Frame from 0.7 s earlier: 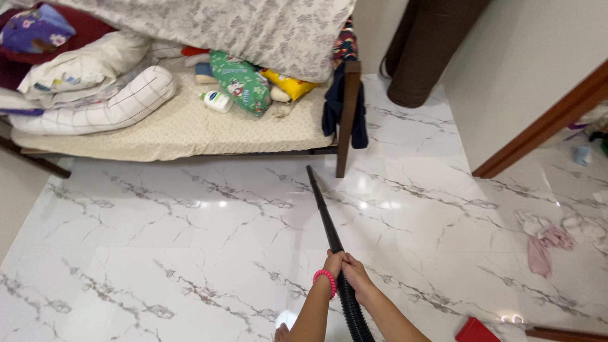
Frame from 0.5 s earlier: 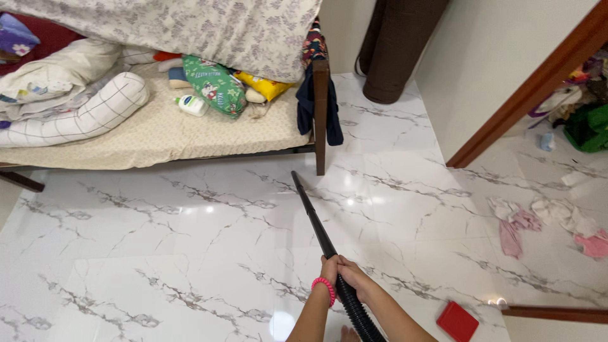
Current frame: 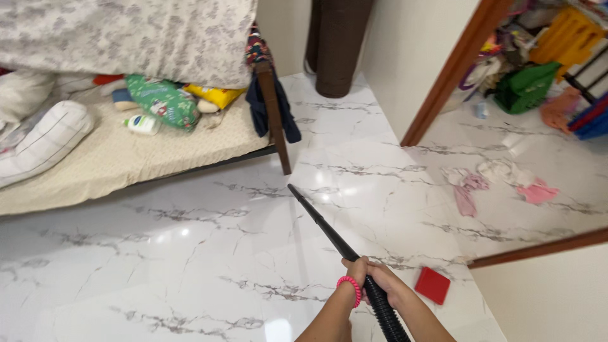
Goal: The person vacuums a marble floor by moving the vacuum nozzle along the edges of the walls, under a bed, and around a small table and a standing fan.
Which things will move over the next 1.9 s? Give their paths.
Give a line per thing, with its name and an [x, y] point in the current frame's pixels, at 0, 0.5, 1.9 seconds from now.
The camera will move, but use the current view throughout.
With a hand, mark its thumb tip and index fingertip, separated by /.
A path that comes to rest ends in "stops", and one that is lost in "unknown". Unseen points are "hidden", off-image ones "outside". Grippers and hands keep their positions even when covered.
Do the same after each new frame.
black vacuum hose with nozzle: [348, 253] [362, 254] [350, 209]
left hand: [365, 256]/[342, 258] [372, 259]/[370, 264] [359, 220]/[346, 217]
right hand: [359, 262]/[354, 267] [368, 265]/[363, 268] [361, 215]/[353, 215]

